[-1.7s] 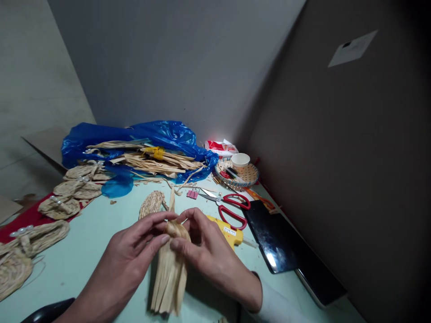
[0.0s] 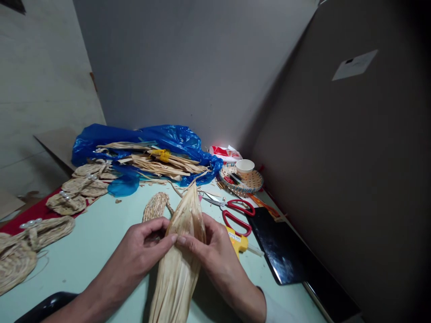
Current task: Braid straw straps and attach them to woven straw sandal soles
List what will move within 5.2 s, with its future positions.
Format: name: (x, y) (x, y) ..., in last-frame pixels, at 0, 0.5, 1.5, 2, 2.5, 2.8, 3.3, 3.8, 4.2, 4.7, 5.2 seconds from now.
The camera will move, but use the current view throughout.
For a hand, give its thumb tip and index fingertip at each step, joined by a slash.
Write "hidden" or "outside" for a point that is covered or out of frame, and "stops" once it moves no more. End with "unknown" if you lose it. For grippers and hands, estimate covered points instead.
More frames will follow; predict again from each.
wide dried corn husk: (181, 256) (180, 256) (250, 214) (190, 261) (183, 264) (180, 264) (180, 269) (181, 248) (171, 249) (202, 252) (221, 281)
narrow folded corn husk strip: hidden hidden (134, 226) (153, 244) (148, 239) (150, 240) (157, 240) (143, 232) (141, 234) (164, 253) (190, 274)
thin corn husk strip: hidden hidden hidden hidden hidden hidden hidden hidden (292, 230) (235, 278) (259, 290)
left hand: (184, 241)/(178, 241) (185, 239)/(174, 244) (145, 202)/(141, 208) (195, 245)/(189, 228) (184, 237)/(183, 229) (185, 237)/(180, 226) (179, 243)/(172, 230) (174, 228)/(166, 222) (173, 219)/(167, 216) unknown
right hand: (172, 237)/(180, 226) (174, 237)/(183, 225) (241, 184)/(243, 193) (175, 239)/(192, 221) (172, 245)/(191, 223) (171, 242)/(187, 227) (171, 243)/(190, 231) (208, 228)/(204, 220) (270, 196)/(271, 191) (188, 224)/(198, 233) (214, 231)/(216, 234)

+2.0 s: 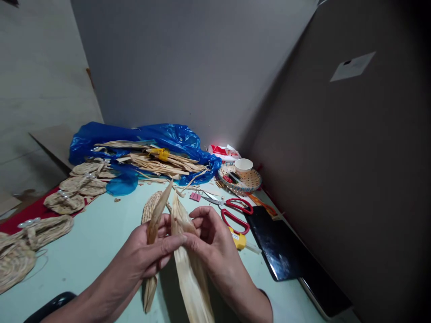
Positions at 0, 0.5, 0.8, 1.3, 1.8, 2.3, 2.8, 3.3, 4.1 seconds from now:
wide dried corn husk: (189, 258) (182, 261) (179, 262) (179, 266) (180, 247) (170, 247) (200, 250) (218, 278) (282, 239)
narrow folded corn husk strip: (152, 242) (147, 237) (150, 238) (157, 238) (142, 231) (140, 232) (163, 251) (188, 271) (269, 234)
thin corn husk strip: hidden hidden hidden hidden hidden (288, 229) (233, 275) (256, 286) outside
left hand: (194, 244)/(188, 227) (184, 236)/(182, 227) (184, 236)/(180, 224) (178, 241)/(171, 228) (173, 227)/(166, 221) (172, 217)/(166, 215) unknown
right hand: (175, 238)/(191, 220) (171, 244)/(190, 222) (170, 240)/(186, 226) (170, 242)/(189, 229) (207, 228)/(203, 219) (268, 196)/(269, 191) (187, 223)/(197, 231) (212, 229)/(215, 233) (209, 229)/(206, 228)

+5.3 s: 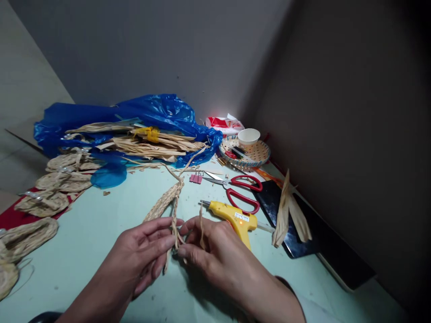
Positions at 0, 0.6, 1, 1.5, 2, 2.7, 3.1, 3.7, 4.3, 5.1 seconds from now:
woven straw sole with braid: (164, 204) (171, 206) (174, 207) (173, 203) (176, 202) (176, 204) (173, 204) (184, 206) (183, 204) (160, 206)
thin corn husk strip: (202, 229) (211, 231) (211, 230) (220, 227) (213, 228) (204, 228) (205, 233) (201, 230) (204, 224) (191, 226)
left hand: (182, 234)/(177, 222) (174, 229)/(168, 228) (182, 236)/(172, 232) (184, 228)/(180, 225) (192, 229)/(186, 220) (186, 234)/(181, 221) (185, 231)/(180, 222) (179, 226)/(181, 223) (185, 230)/(182, 232) (178, 226)/(174, 233)
right hand: (180, 246)/(183, 246) (193, 238)/(194, 250) (196, 240)/(200, 244) (209, 237)/(204, 237) (198, 239)/(189, 233) (197, 234)/(201, 243) (193, 239)/(198, 245) (195, 239)/(197, 247) (183, 228)/(181, 229) (182, 238)/(180, 251)

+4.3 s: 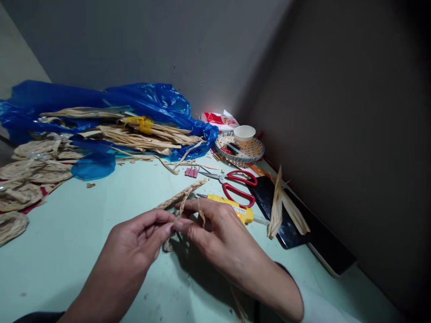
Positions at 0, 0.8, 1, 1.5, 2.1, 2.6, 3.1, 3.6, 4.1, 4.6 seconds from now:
woven straw sole with braid: (181, 196) (155, 198) (154, 199) (155, 197) (155, 195) (152, 192) (149, 193) (153, 193) (157, 193) (157, 193)
thin corn husk strip: (202, 216) (188, 220) (190, 220) (193, 216) (180, 236) (212, 246) outside (199, 275) (200, 277) (189, 280)
left hand: (182, 223)/(178, 226) (175, 219)/(169, 227) (174, 221)/(169, 230) (176, 218)/(171, 229) (176, 217)/(169, 222) (168, 212)/(164, 215) (168, 211)/(165, 215) (170, 213)/(169, 212) (173, 213)/(172, 213) (177, 218)/(171, 215)
right hand: (181, 221)/(178, 223) (178, 232)/(176, 246) (184, 233)/(187, 248) (178, 228)/(187, 225) (172, 240)/(170, 235) (178, 261)/(176, 276) outside (174, 224)/(177, 244) (178, 226)/(181, 250) (176, 233)/(178, 261)

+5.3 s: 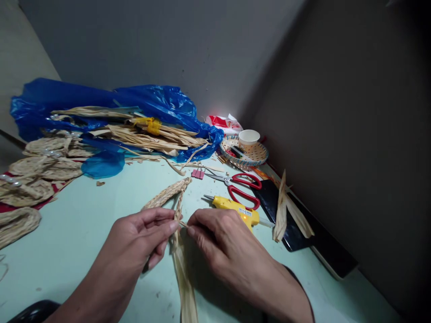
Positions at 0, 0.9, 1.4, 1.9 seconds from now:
left hand: (186, 222)/(175, 219) (184, 231)/(181, 229) unknown
right hand: (190, 228)/(192, 246) (179, 263)/(171, 267) (183, 275)/(174, 262) (159, 271)/(157, 255)

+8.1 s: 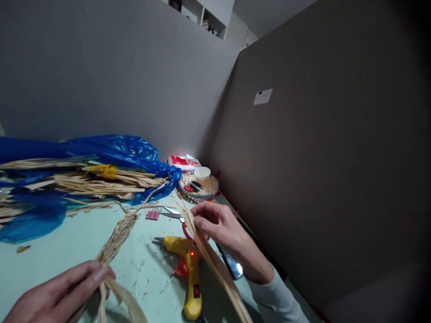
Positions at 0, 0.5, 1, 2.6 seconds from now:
woven straw sole with braid: hidden hidden (114, 237) (113, 246)
wide dried corn husk: (219, 267) (236, 247) outside outside
narrow folded corn husk strip: (202, 247) (166, 295) hidden hidden
thin corn husk strip: hidden hidden (118, 289) outside
right hand: (192, 219)/(190, 220) (209, 210)/(213, 218) (133, 289)/(137, 302) (126, 286)/(116, 310)

